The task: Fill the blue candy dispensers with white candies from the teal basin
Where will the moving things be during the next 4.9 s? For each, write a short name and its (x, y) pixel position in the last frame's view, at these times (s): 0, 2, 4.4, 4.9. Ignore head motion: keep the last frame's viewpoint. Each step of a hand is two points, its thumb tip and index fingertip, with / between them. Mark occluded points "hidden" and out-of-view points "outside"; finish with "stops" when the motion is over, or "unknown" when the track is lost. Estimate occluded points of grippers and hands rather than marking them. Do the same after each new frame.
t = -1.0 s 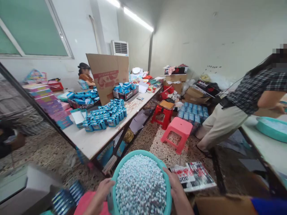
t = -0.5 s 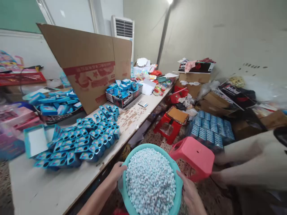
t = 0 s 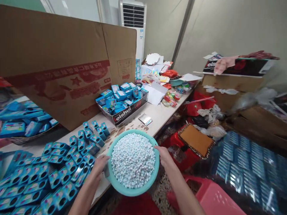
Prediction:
teal basin of white candies: (133, 161) (138, 117) hidden (140, 117)
white plastic bag with red print: (151, 78) (151, 78) (155, 64) (145, 89)
right hand: (153, 148)/(152, 148) (150, 133)/(147, 132) (162, 56)/(160, 54) unknown

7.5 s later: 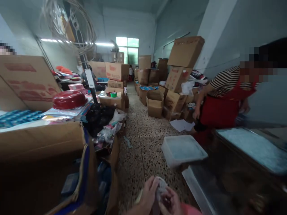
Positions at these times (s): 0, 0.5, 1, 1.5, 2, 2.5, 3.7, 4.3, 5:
white plastic bag with red print: (158, 194) (154, 117) (148, 96) (142, 90) (139, 84) (136, 82) (131, 82) (133, 77) (123, 80)
yellow backing sheet with white labels: hidden hidden hidden hidden hidden hidden hidden (131, 79) (121, 82)

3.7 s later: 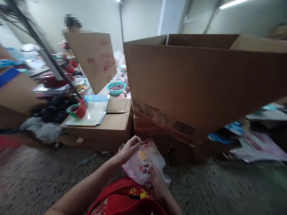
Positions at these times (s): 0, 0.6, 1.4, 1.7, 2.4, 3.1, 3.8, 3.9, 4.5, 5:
white plastic bag with red print: (142, 164) (106, 168) (99, 117) (102, 119) (100, 118) (102, 128) stops
yellow backing sheet with white labels: hidden (116, 156) (99, 114) (103, 116) (105, 124) (106, 135) (95, 156) (92, 155) (55, 178) (12, 174)
bare yellow backing sheet: hidden hidden hidden hidden hidden hidden (112, 143) (115, 147) (125, 158) (96, 100)
left hand: (143, 144)/(140, 144) (84, 128)/(86, 125) (78, 101)/(81, 100) (95, 122)/(99, 122) unknown
right hand: (149, 165)/(144, 163) (135, 140)/(133, 133) (114, 112)/(117, 114) (110, 113)/(115, 112) (116, 109)/(118, 109) (110, 141)/(116, 136) (101, 153)/(103, 152) (112, 144)/(112, 145) (122, 144)/(126, 147) (97, 97)/(99, 97)

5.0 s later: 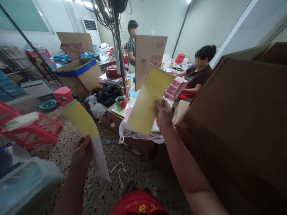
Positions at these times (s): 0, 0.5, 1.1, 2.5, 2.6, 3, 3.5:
yellow backing sheet with white labels: (89, 136) (116, 135) (159, 171) outside outside outside outside
bare yellow backing sheet: (149, 100) (150, 108) (156, 110) stops
white printed label: hidden (116, 141) (160, 173) outside outside (196, 170) (185, 161)
left hand: (92, 137)/(89, 135) (111, 132)/(111, 130) (148, 159)/(146, 149) outside (246, 207)/(234, 190) (209, 168)/(194, 139) (195, 157)/(186, 131)
right hand: (156, 100)/(157, 100) (145, 107)/(145, 106) (165, 168)/(161, 166) outside outside outside outside

